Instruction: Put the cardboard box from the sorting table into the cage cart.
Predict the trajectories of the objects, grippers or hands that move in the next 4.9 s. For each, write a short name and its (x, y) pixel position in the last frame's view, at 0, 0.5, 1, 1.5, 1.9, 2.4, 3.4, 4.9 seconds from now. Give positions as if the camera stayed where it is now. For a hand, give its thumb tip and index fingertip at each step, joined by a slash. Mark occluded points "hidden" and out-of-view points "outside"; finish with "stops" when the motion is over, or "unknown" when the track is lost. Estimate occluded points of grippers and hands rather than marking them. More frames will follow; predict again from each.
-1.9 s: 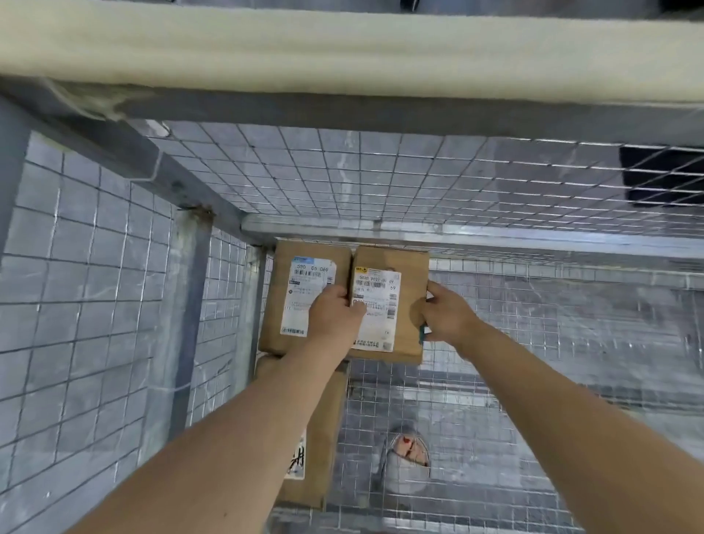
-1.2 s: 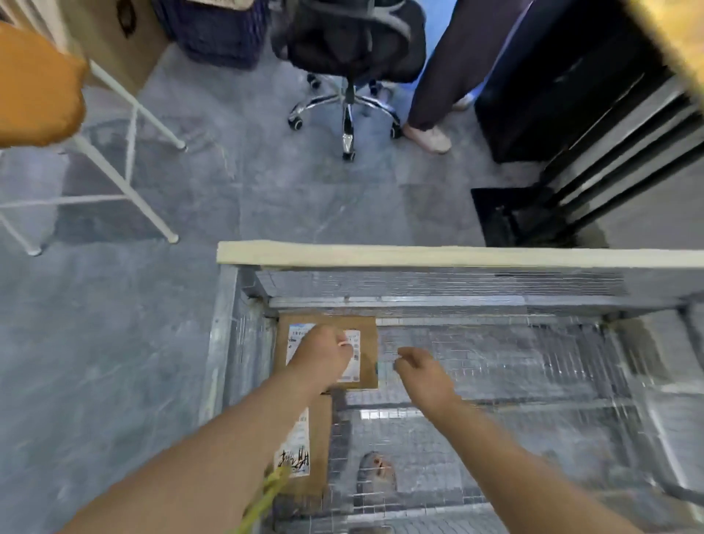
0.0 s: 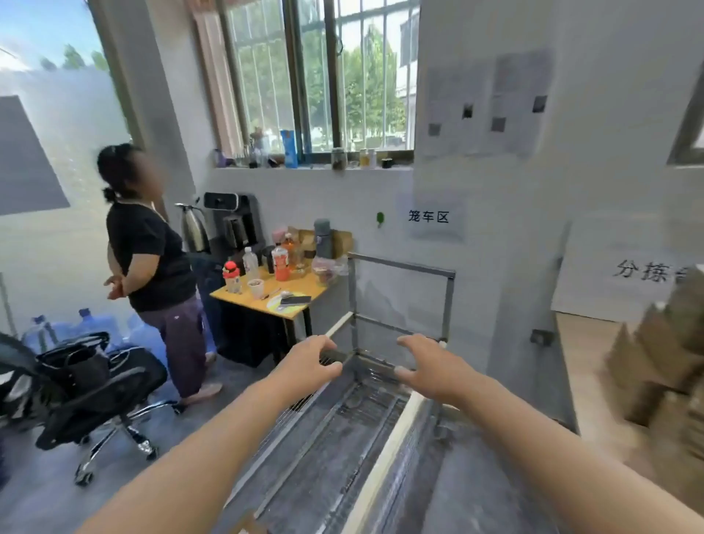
long narrow cardboard box: hidden outside outside outside outside outside outside (547, 533)
left hand: (341, 361)/(337, 345) (499, 445)/(497, 408) outside outside outside outside outside (520, 533)/(516, 513)
right hand: (394, 363)/(395, 334) (577, 486)/(584, 439) outside unknown

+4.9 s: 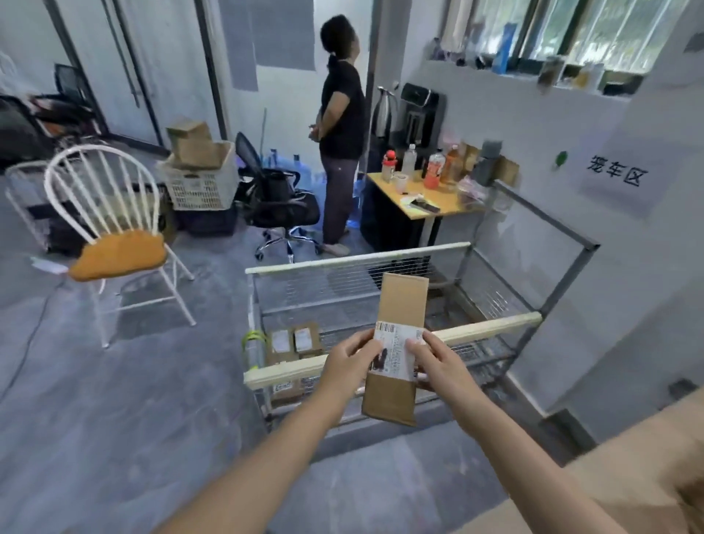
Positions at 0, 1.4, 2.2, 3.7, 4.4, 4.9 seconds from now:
long narrow cardboard box: (396, 348) (318, 255) (324, 356) (310, 372) stops
left hand: (382, 339)/(388, 329) (312, 250)/(314, 246) (316, 350)/(318, 350) (312, 294)/(314, 294) (346, 205)/(348, 196) (494, 245)/(508, 225)
right hand: (409, 339)/(399, 329) (320, 246)/(318, 248) (323, 350)/(322, 351) (334, 287)/(336, 280) (368, 220)/(384, 211) (522, 274)/(561, 261)

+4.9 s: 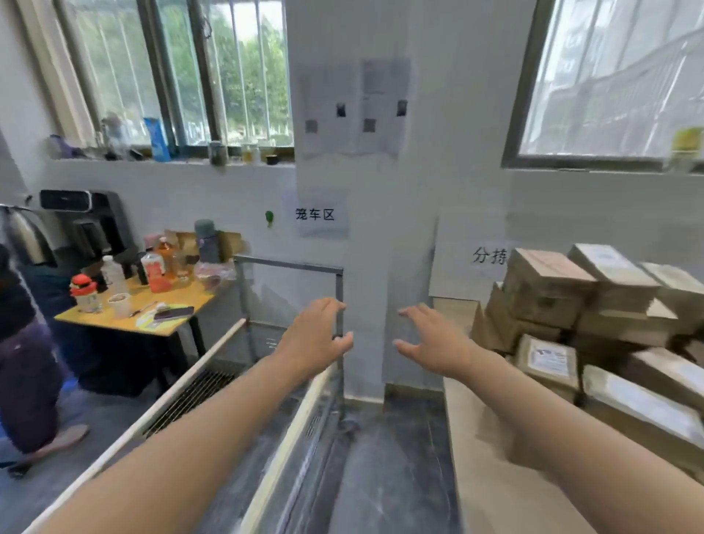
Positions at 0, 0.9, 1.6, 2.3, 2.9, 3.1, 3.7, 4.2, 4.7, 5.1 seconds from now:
small cardboard box with handwritten label: (547, 369) (547, 369) (547, 369) (546, 367) (526, 356) (491, 392) (311, 430) (82, 509) (83, 460) (109, 438)
left hand: (353, 329)/(344, 304) (583, 351)/(571, 332) (535, 340)/(525, 330) (527, 350)/(526, 353) (506, 358)/(500, 345) (472, 397)/(463, 382) (280, 438)/(269, 424) outside/(13, 528) (46, 483)/(32, 478) (85, 454)/(72, 456)
right hand: (392, 339)/(400, 309) (637, 373)/(633, 346) (593, 345)/(593, 337) (569, 348)/(570, 353) (544, 347)/(536, 330) (509, 383)/(495, 362) (331, 422)/(323, 387) (120, 485)/(107, 455) (110, 437)/(94, 420) (128, 420)/(110, 410)

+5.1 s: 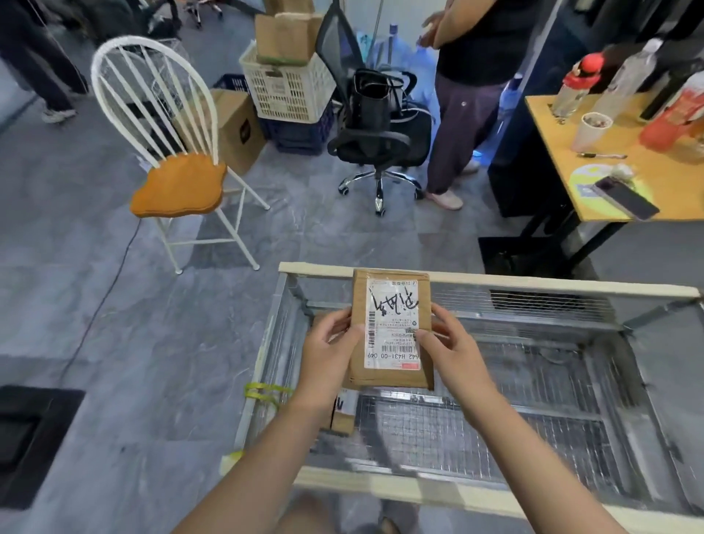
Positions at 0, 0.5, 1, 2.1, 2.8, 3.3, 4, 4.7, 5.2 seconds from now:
small cardboard box with handwritten label: (392, 328) (388, 339) (400, 338) (392, 340) (390, 348) (390, 348) hidden hidden hidden
left hand: (365, 324)/(361, 309) (370, 332)/(368, 323) (386, 329)/(386, 329) (377, 345)/(377, 339) (399, 300)/(400, 297) (492, 285)/(499, 262) unknown
right hand: (420, 331)/(421, 300) (405, 340)/(409, 322) (412, 336)/(419, 329) (394, 343)/(413, 336) (417, 307)/(425, 300) (533, 317)/(551, 292) unknown

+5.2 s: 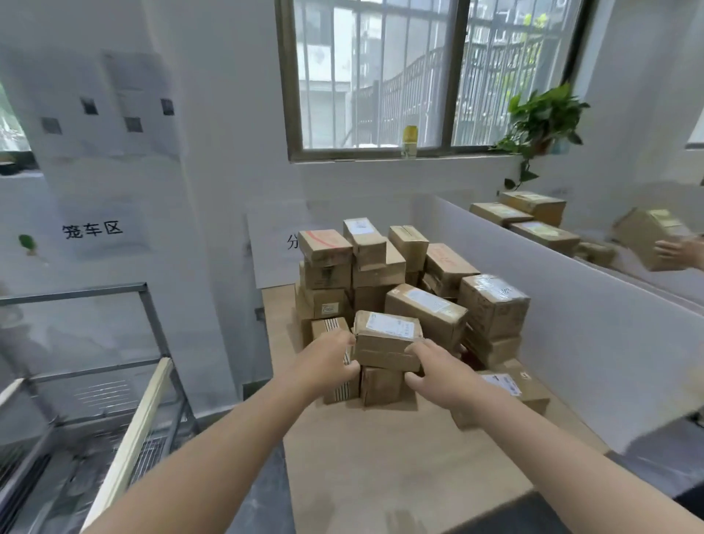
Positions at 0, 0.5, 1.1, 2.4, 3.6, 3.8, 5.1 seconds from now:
worn taped cardboard box with white label: (387, 338) (387, 338) (389, 339) (386, 260) (413, 233) (410, 238) (271, 325)
left hand: (360, 359)/(356, 335) (402, 346)/(395, 328) (368, 321)/(357, 312) (368, 251)/(351, 248) (410, 240)/(394, 231) (405, 242)/(393, 236) (265, 333)/(258, 335)
right hand: (403, 369)/(404, 347) (452, 347)/(448, 333) (414, 331)/(423, 327) (419, 248)/(408, 264) (427, 226)/(419, 228) (427, 235)/(421, 236) (289, 307)/(284, 302)

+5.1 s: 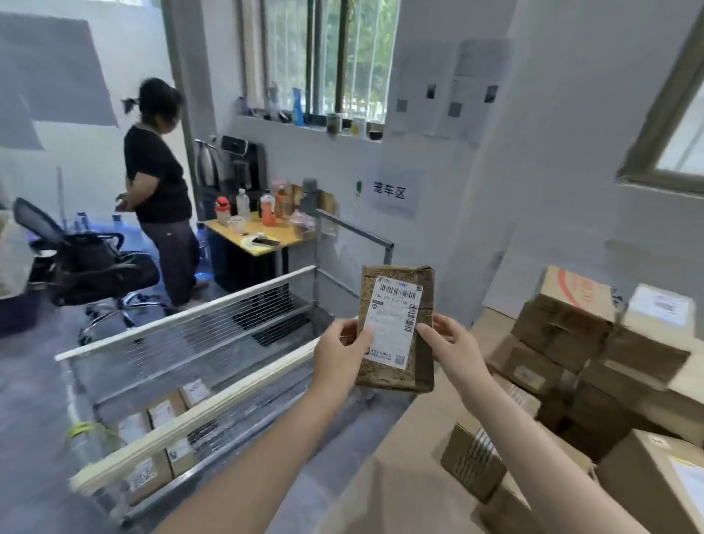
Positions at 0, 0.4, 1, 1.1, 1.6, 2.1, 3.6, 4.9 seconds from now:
worn taped cardboard box with white label: (396, 327) (152, 313) (78, 286) (93, 276) (165, 243) (175, 278) (207, 437) (152, 349)
left hand: (371, 326)/(366, 324) (142, 320)/(140, 320) (67, 295)/(65, 296) (80, 286)/(77, 287) (153, 253)/(148, 255) (161, 282)/(159, 285) (192, 427)/(188, 431) (143, 315)/(140, 315)
right hand: (417, 322)/(421, 314) (197, 311)/(202, 304) (123, 288)/(130, 284) (132, 279)/(138, 277) (186, 248)/(185, 247) (187, 275)/(193, 276) (208, 421)/(208, 422) (182, 309)/(189, 305)

